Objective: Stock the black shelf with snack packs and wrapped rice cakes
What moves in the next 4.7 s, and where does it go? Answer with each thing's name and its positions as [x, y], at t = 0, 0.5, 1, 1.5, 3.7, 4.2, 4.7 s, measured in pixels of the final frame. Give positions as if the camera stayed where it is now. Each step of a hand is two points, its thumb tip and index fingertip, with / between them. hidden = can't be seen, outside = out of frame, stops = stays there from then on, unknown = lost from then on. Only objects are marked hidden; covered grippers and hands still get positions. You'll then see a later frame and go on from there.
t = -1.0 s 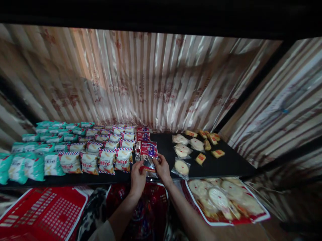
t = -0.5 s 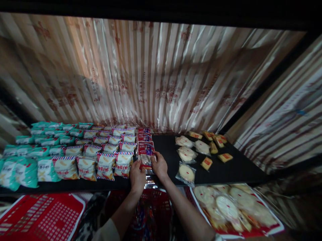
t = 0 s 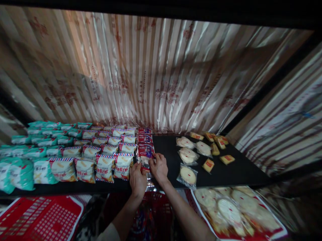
red and silver snack pack: hidden hidden hidden hidden [129, 214] [135, 223] [144, 236]
left hand: [142, 170]/[140, 163] [142, 171]/[141, 163] [143, 174]/[143, 164] [144, 174]/[143, 165] [122, 210]/[126, 205] [133, 227]/[138, 218] [117, 222]/[120, 217]
right hand: [152, 159]/[152, 154] [138, 153]/[139, 145] [138, 154]/[139, 146] [137, 154]/[138, 146] [132, 214]/[129, 201] [137, 216]/[134, 214] [149, 209]/[150, 213]

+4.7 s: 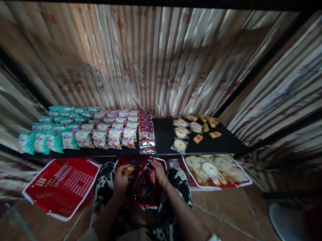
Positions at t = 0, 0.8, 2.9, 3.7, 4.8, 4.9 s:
red and silver snack pack: [146, 175] [146, 168] [157, 160] [162, 153] [149, 130] [148, 130]
right hand: [149, 161]/[150, 165] [152, 157]/[144, 160] [161, 162]/[154, 162] [169, 156]/[167, 159] [155, 132]/[154, 132] [154, 132]/[154, 132]

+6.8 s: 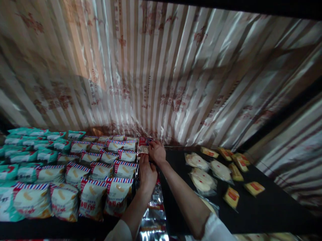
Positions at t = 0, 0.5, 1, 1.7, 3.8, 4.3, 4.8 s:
left hand: [150, 165]/[149, 155] [150, 166]/[150, 156] [150, 167]/[151, 158] outside/[164, 231] outside outside outside
right hand: [151, 146]/[149, 144] [139, 142]/[140, 141] [141, 142]/[140, 141] [161, 186]/[156, 178] outside outside outside

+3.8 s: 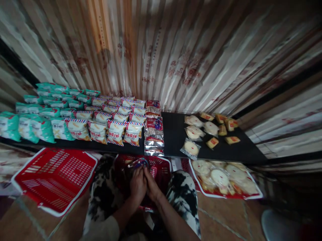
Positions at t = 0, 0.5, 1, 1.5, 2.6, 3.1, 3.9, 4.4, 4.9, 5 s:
red and silver snack pack: [138, 167] [148, 182] [148, 176] [149, 162] [166, 156] [160, 122] [154, 116] stops
left hand: [143, 176]/[145, 169] [134, 175]/[138, 172] [146, 196]/[149, 186] [154, 185]/[151, 169] [161, 162]/[159, 159] [157, 138]/[162, 133] [154, 129]/[155, 124] [154, 130]/[154, 124] [158, 137]/[161, 130] [159, 142]/[162, 135]
right hand: [146, 168]/[140, 167] [153, 180]/[149, 177] [157, 175]/[153, 170] [158, 188]/[157, 171] [175, 161]/[172, 154] [166, 123]/[171, 118] [161, 117]/[161, 114] [160, 118]/[160, 115] [163, 122]/[162, 119] [164, 126]/[163, 123]

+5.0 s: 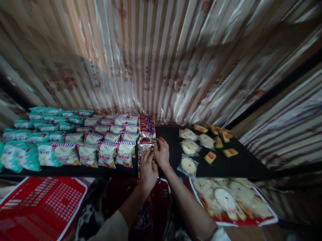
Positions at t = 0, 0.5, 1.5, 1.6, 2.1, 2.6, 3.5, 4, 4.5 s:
red and silver snack pack: hidden hidden [135, 208] [135, 208] [138, 207] [142, 208] [157, 185] [152, 152] [148, 146]
left hand: [152, 163]/[155, 154] [140, 212]/[148, 205] unknown
right hand: [156, 144]/[155, 140] [155, 197]/[150, 189] [143, 212]/[137, 203] [143, 212]/[138, 201] [142, 216]/[138, 202] [150, 215]/[147, 214] [168, 190]/[165, 182] [161, 153]/[161, 149] [156, 145]/[156, 141]

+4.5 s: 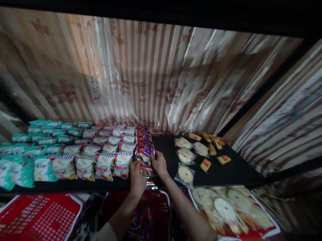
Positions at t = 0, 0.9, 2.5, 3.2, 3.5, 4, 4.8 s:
red and silver snack pack: hidden hidden [134, 222] [135, 218] [134, 221] [135, 228] [138, 216]
left hand: [142, 170]/[142, 161] [143, 169]/[141, 159] [127, 233]/[131, 225] [125, 237]/[130, 232] [122, 228]/[128, 221] [119, 221]/[128, 212] [135, 233]/[139, 225]
right hand: [152, 155]/[152, 151] [152, 154]/[151, 150] [140, 231]/[133, 219] [139, 233]/[132, 222] [139, 230]/[131, 226] [145, 211]/[141, 208] [149, 205]/[149, 190]

